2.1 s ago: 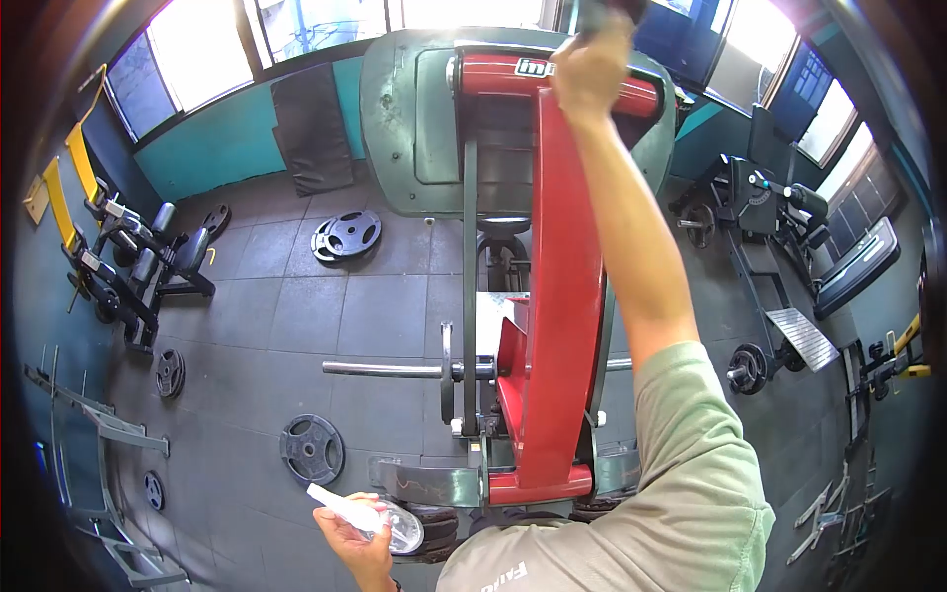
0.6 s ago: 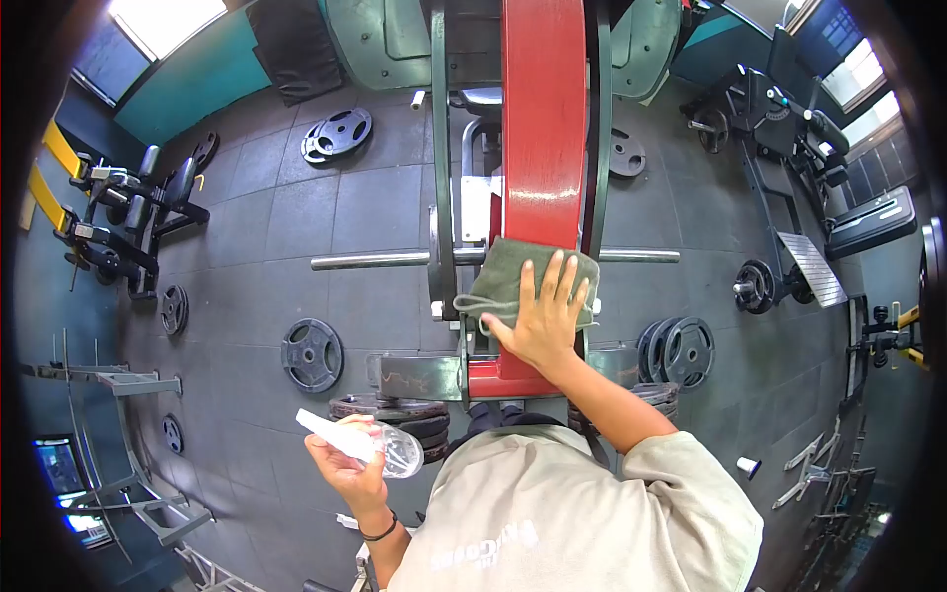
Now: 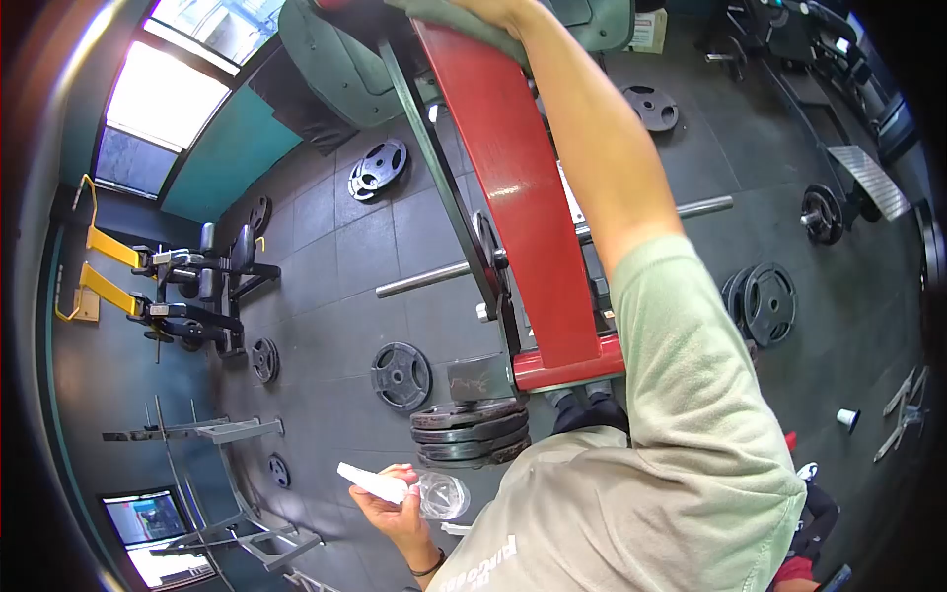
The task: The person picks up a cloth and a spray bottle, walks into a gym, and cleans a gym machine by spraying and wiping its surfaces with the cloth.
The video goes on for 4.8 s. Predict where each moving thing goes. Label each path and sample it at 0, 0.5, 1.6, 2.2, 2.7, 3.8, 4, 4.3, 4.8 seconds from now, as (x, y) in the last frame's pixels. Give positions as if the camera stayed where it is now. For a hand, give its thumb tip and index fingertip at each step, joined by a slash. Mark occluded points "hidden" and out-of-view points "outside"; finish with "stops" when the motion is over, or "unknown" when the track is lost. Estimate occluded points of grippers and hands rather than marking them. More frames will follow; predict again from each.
green-grey cloth: (466, 22) (574, 324) (512, 269) (549, 336) (451, 51) (437, 21) (487, 191) (500, 257) (489, 122)
clear spray bottle with white nozzle: (414, 491) (426, 449) (377, 435) (372, 409) (367, 381) (369, 385) (367, 400) (358, 407) (399, 436)
left hand: (412, 487)/(377, 478) (434, 446)/(390, 426) (384, 432)/(356, 428) (381, 406)/(356, 399) (379, 377)/(347, 374) (377, 383)/(350, 379) (373, 399)/(348, 393) (363, 407)/(338, 401) (398, 430)/(364, 423)
right hand: (433, 5)/(458, 13) (567, 334)/(590, 307) (513, 273)/(510, 254) (538, 363)/(525, 336) (399, 31)/outside (407, 13)/outside (472, 179)/(531, 122) (495, 239)/(556, 192) (480, 83)/(515, 54)

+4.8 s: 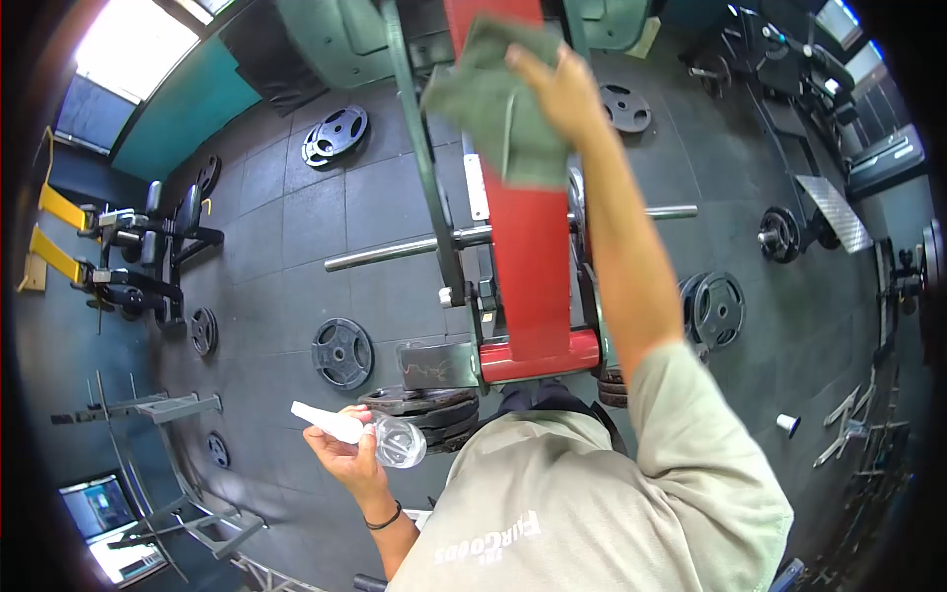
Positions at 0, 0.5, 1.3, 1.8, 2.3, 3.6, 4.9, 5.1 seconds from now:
green-grey cloth: (500, 101) (588, 262) (566, 126) (591, 234) (587, 223) (580, 125) (587, 186) (582, 191)
clear spray bottle with white nozzle: (370, 435) (442, 406) (433, 402) (429, 404) (452, 407) (449, 366) (378, 399) (391, 432)
left hand: (368, 428)/(332, 420) (434, 403)/(413, 375) (429, 398)/(401, 378) (424, 399)/(384, 376) (456, 404)/(385, 366) (463, 357)/(393, 326) (378, 389)/(298, 356) (390, 424)/(313, 396)
right hand: (505, 59)/(539, 37) (612, 241)/(620, 232) (562, 118)/(592, 115) (583, 239)/(591, 227) (576, 237)/(590, 218) (570, 120)/(594, 126) (575, 188)/(592, 180) (572, 193)/(572, 171)

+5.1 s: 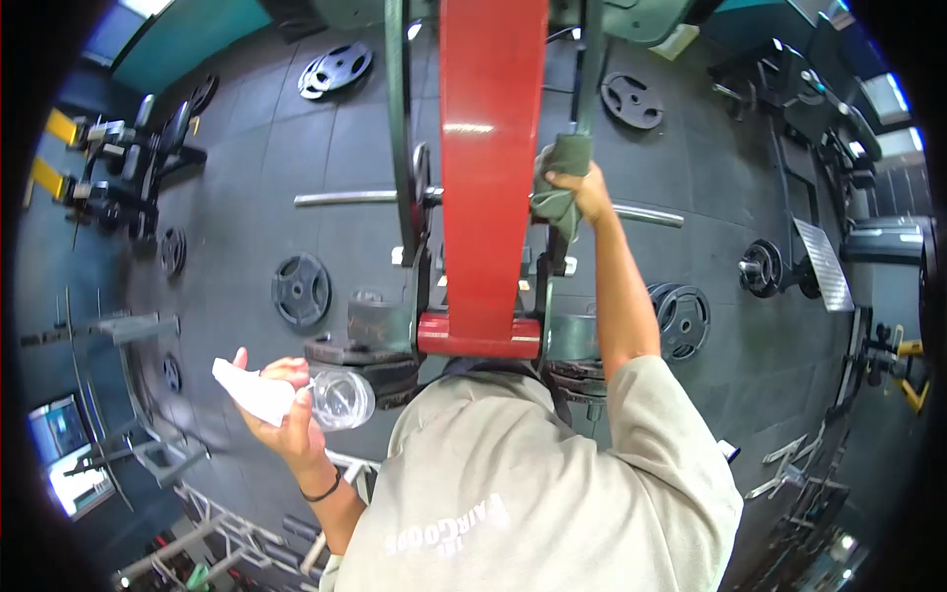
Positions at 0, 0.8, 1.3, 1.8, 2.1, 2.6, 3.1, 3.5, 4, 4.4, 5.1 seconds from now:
green-grey cloth: (561, 178) (648, 259) (380, 364) (396, 160) (391, 79) (381, 28) (398, 130) outside (385, 30) (394, 77) (401, 78)
clear spray bottle with white nozzle: (305, 397) (250, 459) (196, 446) (204, 420) (201, 380) (201, 379) (205, 382) (212, 347) (210, 370) (207, 351) (221, 417)
left hand: (303, 390)/(238, 349) (241, 455)/(201, 426) (187, 443)/(163, 421) (195, 415)/(174, 398) (193, 375)/(171, 358) (193, 374)/(171, 353) (197, 374)/(176, 358) (203, 334)/(181, 320) (200, 359)/(178, 343) (201, 339)/(180, 323) (213, 409)/(192, 395)
right hand: (549, 177)/(555, 155) (727, 342)/(702, 243) (429, 399)/(367, 325) (378, 169)/(420, 162) (372, 79)/(418, 83) (358, 36)/(414, 29) (373, 137)/(424, 136) outside (353, 61)/(408, 40) (370, 87)/(416, 87) (385, 87)/(427, 83)

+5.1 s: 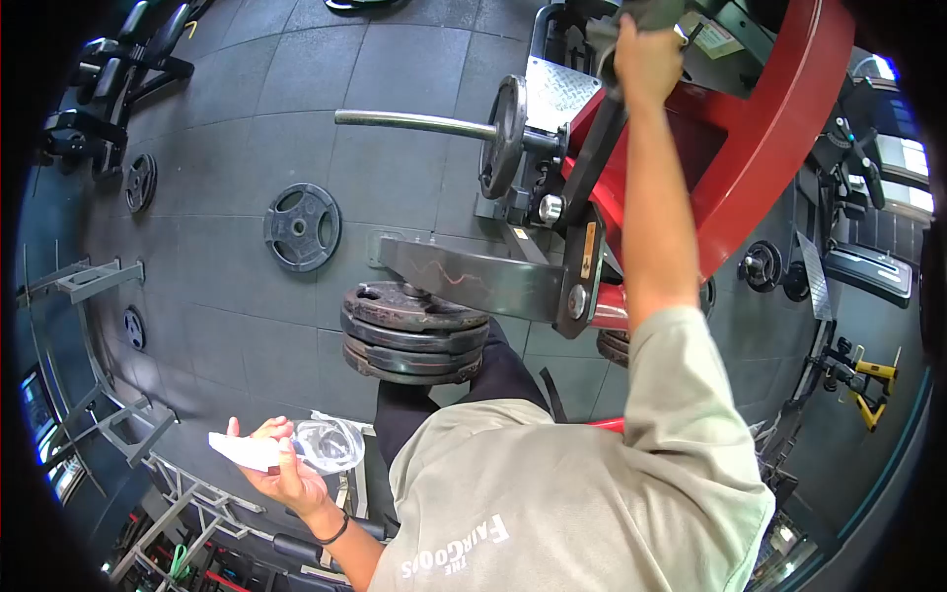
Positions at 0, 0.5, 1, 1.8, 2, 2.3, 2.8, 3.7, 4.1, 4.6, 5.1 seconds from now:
green-grey cloth: (639, 18) (576, 179) (628, 147) (370, 271) (382, 292) (519, 442) (523, 180) outside (647, 28) (594, 187) (641, 5)
clear spray bottle with white nozzle: (296, 448) (192, 458) (171, 464) (99, 336) (87, 315) (91, 251) (170, 7) outside outside outside outside
left hand: (281, 440)/(230, 418) (180, 456)/(148, 432) (154, 458)/(128, 438) (87, 329)/(80, 301) (75, 304)/(71, 277) (78, 236)/(80, 201) unknown
right hand: (619, 17)/(663, 39) (560, 189)/(574, 165) (609, 171)/(642, 144) (409, 278)/(402, 257) (447, 363)/(448, 303) (544, 518)/(579, 441) (552, 219)/(570, 189) outside (621, 3)/(651, 17) (578, 157)/(595, 188) outside/(669, 18)

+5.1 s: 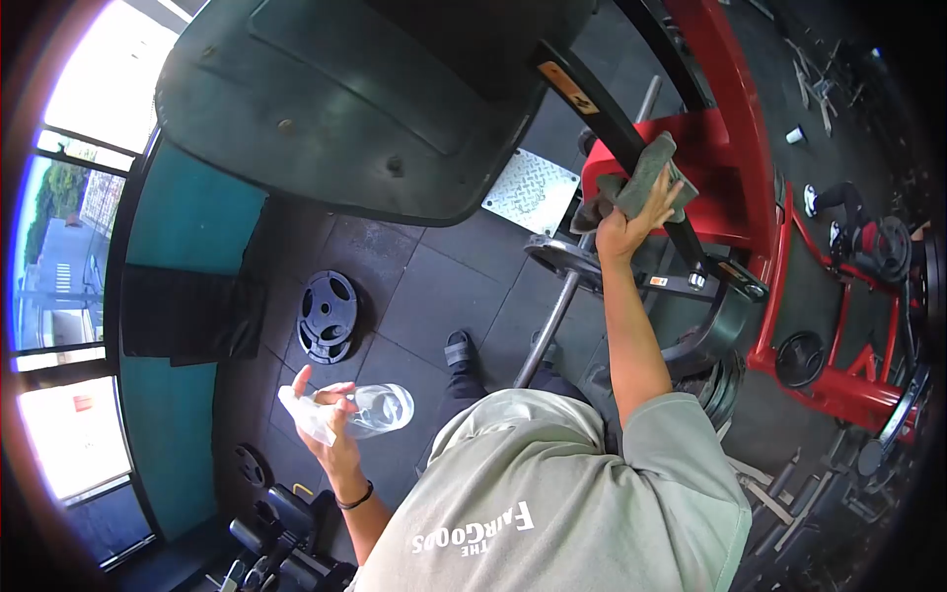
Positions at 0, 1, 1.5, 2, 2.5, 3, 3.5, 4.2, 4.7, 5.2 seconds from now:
green-grey cloth: (639, 182) (551, 323) (623, 320) (631, 299) (600, 269) (408, 49) (442, 118) (405, 86) (279, 25) (220, 110)
clear spray bottle with white nozzle: (355, 410) (373, 311) (500, 339) (456, 301) (352, 331) (346, 366) (338, 343) (340, 332) (331, 347) (317, 359)
left hand: (344, 402)/(306, 367) (355, 268)/(347, 258) (500, 293)/(491, 286) (432, 251)/(423, 247) (322, 299)/(310, 272) (338, 352)/(326, 327) (333, 331)/(326, 317) (330, 322)/(321, 304) (322, 337)/(313, 321) (310, 348)/(301, 337)
right hand: (621, 192)/(659, 168) (564, 326)/(568, 299) (637, 321)/(636, 295) (646, 296)/(641, 269) (618, 264)/(612, 234) (386, 143)/(374, 43) (439, 152)/(420, 89) (394, 116)/(381, 43) (244, 41)/outside (223, 173)/(188, 109)

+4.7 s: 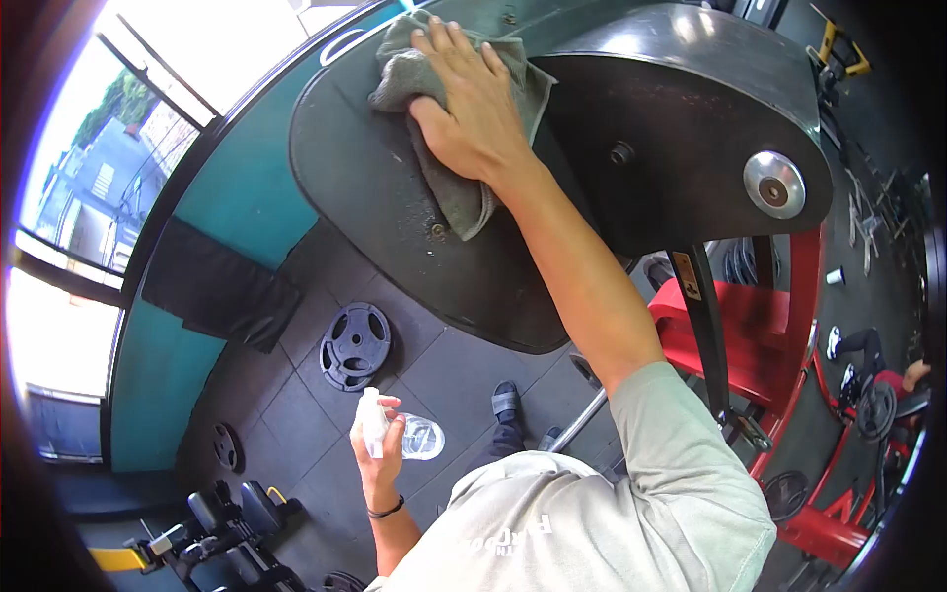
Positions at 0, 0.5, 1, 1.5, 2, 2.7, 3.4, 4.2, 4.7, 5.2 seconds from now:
green-grey cloth: (462, 111) (380, 193) (355, 212) (341, 163) (345, 194) (383, 228) (409, 313) (439, 306) (457, 322) (516, 349)
clear spray bottle with white nozzle: (405, 432) (382, 433) (380, 431) (381, 437) (388, 448) (382, 470) (386, 479) (377, 473) (389, 446) (399, 441)
left hand: (398, 421)/(393, 404) (378, 422)/(370, 408) (374, 417)/(367, 404) (377, 425)/(369, 411) (383, 437)/(376, 422) (375, 458)/(368, 445) (377, 467)/(371, 452) (371, 461)/(364, 445) (383, 437)/(379, 420) (392, 430)/(390, 414)
right hand: (417, 109)/(425, 33) (364, 262)/(338, 169) (335, 274)/(318, 183) (298, 181)/(302, 84) (301, 225)/(311, 121) (343, 232)/(395, 151) (374, 348)/(395, 279) (397, 327)/(433, 270) (420, 349)/(442, 292) (497, 370)/(517, 325)

